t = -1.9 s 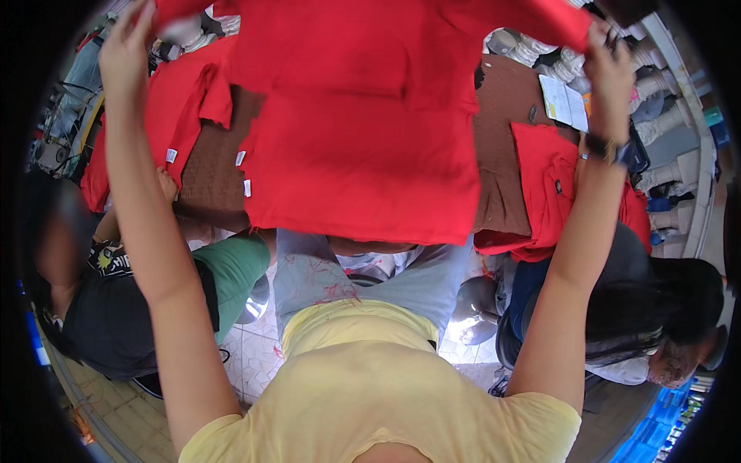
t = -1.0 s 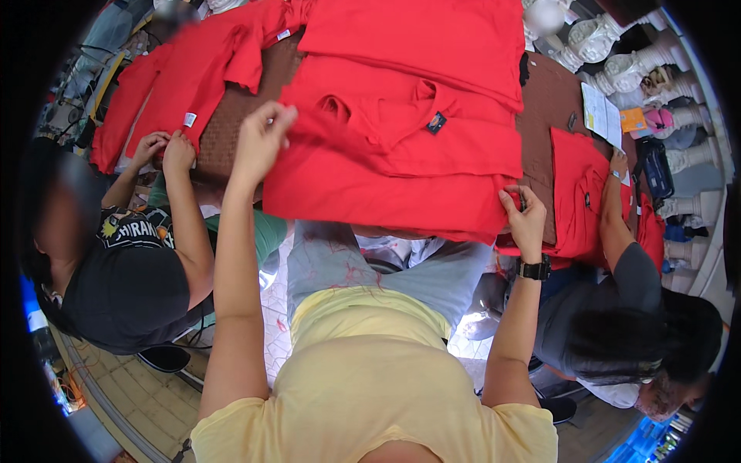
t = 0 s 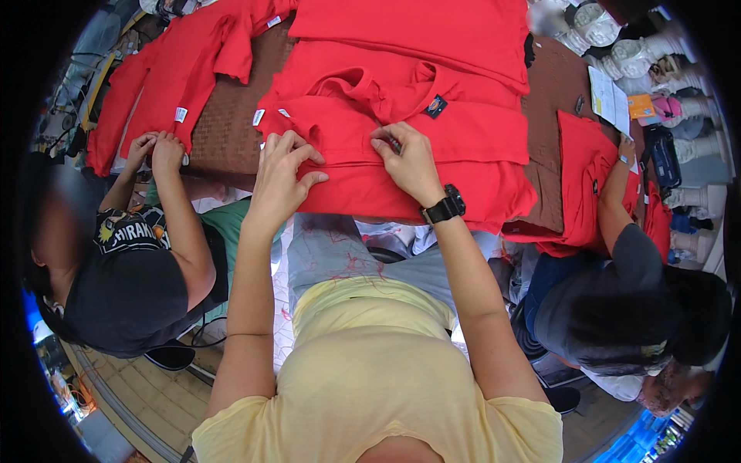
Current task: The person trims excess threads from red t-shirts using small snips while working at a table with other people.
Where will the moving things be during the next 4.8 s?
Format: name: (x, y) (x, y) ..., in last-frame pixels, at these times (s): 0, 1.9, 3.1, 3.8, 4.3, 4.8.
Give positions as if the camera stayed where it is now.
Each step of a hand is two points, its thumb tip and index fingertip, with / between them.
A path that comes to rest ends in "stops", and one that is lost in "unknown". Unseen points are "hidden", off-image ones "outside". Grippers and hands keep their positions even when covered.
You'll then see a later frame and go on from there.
red t-shirt with dark label: (388, 139) (423, 124) (428, 41) (398, 139) (392, 138) (414, 118)
small black thread snips: (391, 142) (628, 160) hidden (542, 123) (436, 215) (542, 113)
left hand: (321, 175)/(315, 157) (214, 100)/(211, 97) outside (302, 112)/(294, 89) (256, 162)/(258, 149) (343, 54)/(324, 32)
right hand: (379, 141)/(380, 134) (601, 151)/(602, 166) (641, 19)/(635, 15) (521, 114)/(521, 113) (432, 217)/(440, 202) (520, 108)/(532, 100)

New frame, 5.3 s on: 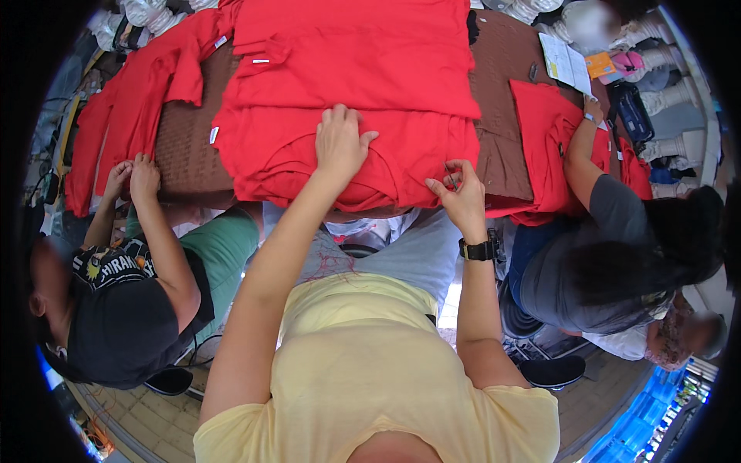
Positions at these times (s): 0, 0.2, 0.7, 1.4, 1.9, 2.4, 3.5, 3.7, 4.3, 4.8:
small black thread snips: (453, 181) (454, 181) (453, 185) (447, 139) (445, 148) (434, 167) (442, 153) (442, 152) (445, 154) (410, 171)
left hand: (376, 130)/(355, 119) (362, 122)/(359, 124) (352, 191)/(350, 179) (376, 147)/(374, 122) (404, 141)/(402, 139) (403, 143)/(402, 143) (390, 170)/(376, 158) (405, 152)/(397, 144) (396, 148)/(393, 146) (394, 154)/(392, 154)
right hand: (429, 181)/(449, 168) (431, 180)/(447, 175) (434, 177)/(445, 176) (423, 137)/(438, 120) (426, 145)/(436, 135) (422, 158)/(435, 135) (418, 151)/(423, 137) (418, 149)/(423, 135) (425, 144)/(427, 138) (414, 158)/(402, 183)

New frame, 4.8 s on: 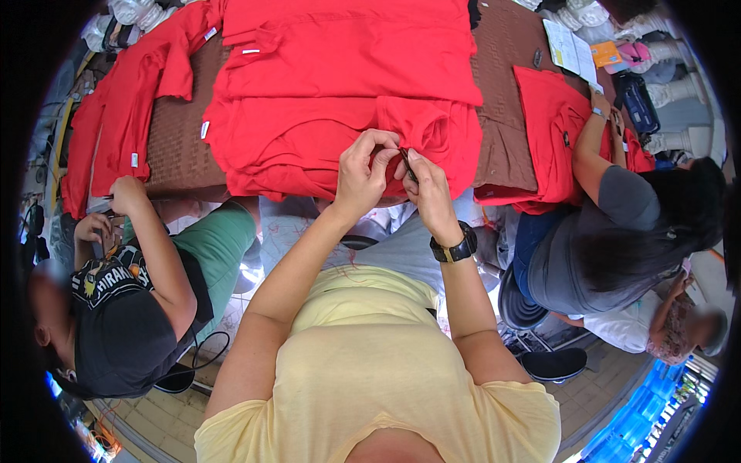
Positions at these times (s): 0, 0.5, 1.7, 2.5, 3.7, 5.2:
small black thread snips: (409, 166) (411, 171) (436, 142) (401, 167) (441, 153) hidden
left hand: (391, 148)/(390, 148) (398, 154)/(397, 153) (386, 133)/(388, 134) (388, 144)/(391, 145) (385, 149)/(377, 147) (388, 152)/(387, 151)
right hand: (413, 152)/(400, 178) (412, 146)/(404, 172) (413, 136)/(411, 142) (407, 151)/(395, 180) (413, 148)/(419, 146) (440, 154)/(435, 161)

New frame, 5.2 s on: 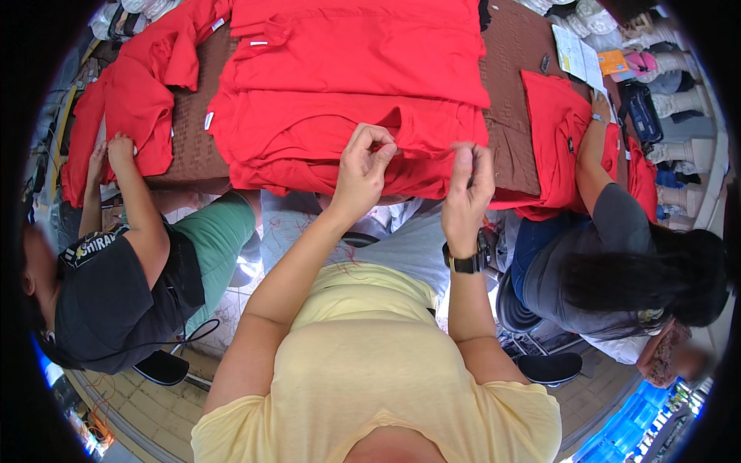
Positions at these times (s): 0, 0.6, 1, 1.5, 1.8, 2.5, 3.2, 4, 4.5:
small black thread snips: hidden (403, 171) (403, 173) (411, 182) (418, 179) (434, 173) (407, 180) (436, 171) (422, 180)
left hand: (393, 147)/(392, 147) (395, 154)/(393, 151) (396, 155)/(396, 155) (400, 160)/(398, 160) (400, 157)/(390, 131) (401, 157)/(399, 156) (399, 159)/(397, 158) (407, 162)/(401, 142) (392, 151)/(389, 150)
right hand: (446, 151)/(440, 158) (410, 156)/(397, 183) (407, 157)/(400, 184) (415, 156)/(409, 188) (420, 174)/(428, 177) (414, 165)/(420, 153) (415, 164)/(398, 189) (416, 160)/(427, 150) (407, 166)/(409, 174)

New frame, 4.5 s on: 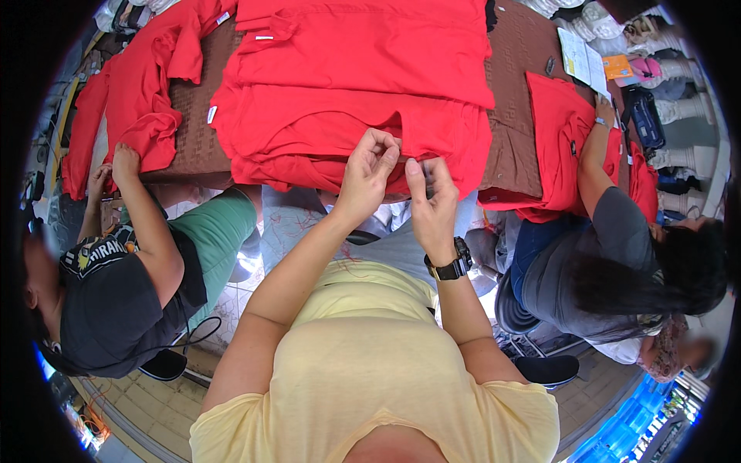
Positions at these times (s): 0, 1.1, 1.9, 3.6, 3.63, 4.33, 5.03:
small black thread snips: (427, 179) (448, 175) (432, 150) (418, 193) (417, 195) (413, 185) (450, 167)
left hand: (398, 149)/(395, 148) (405, 161)/(407, 149) (406, 170)/(396, 153) (399, 164)/(401, 166) (399, 164)/(401, 166) (406, 177)/(405, 174) (408, 173)/(401, 156)
right hand: (413, 165)/(414, 173) (425, 167)/(432, 144) (424, 158)/(421, 137) (424, 178)/(417, 196) (421, 182)/(412, 204) (415, 175)/(414, 201) (424, 159)/(420, 162)

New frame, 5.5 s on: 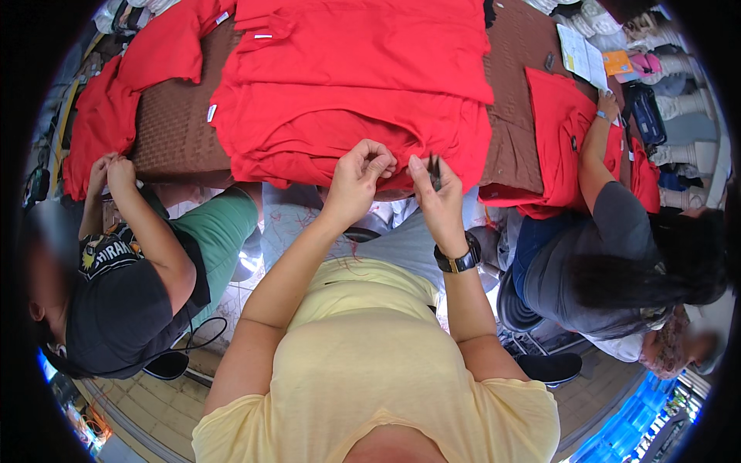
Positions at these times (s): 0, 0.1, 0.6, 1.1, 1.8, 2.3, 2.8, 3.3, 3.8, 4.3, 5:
red t-shirt with dark label: (353, 95) (352, 95) (351, 93) (351, 91) (351, 92) (360, 88) (359, 88) (351, 88) (353, 80) (373, 104) (362, 110)
small black thread snips: (434, 172) (426, 174) (435, 167) (453, 157) (475, 161) (445, 153) (492, 149) (489, 147) (529, 138) (532, 117) (456, 128)
left hand: (390, 156)/(389, 161) (389, 159)/(387, 163) (400, 170)/(390, 145) (410, 156)/(402, 145) (382, 131)/(395, 142) (368, 125)/(381, 115) (298, 140)/(299, 115) (259, 157)/(257, 137) (261, 146)/(255, 130) (266, 122)/(263, 110) (261, 139)/(249, 131)
right hand: (411, 163)/(409, 174) (409, 171)/(410, 185) (417, 158)/(419, 142) (435, 156)/(431, 142) (445, 152)/(455, 133) (418, 146)/(424, 133) (471, 137)/(476, 127) (467, 137)/(473, 130) (510, 123)/(510, 127) (512, 97)/(517, 102) (436, 118)/(446, 110)

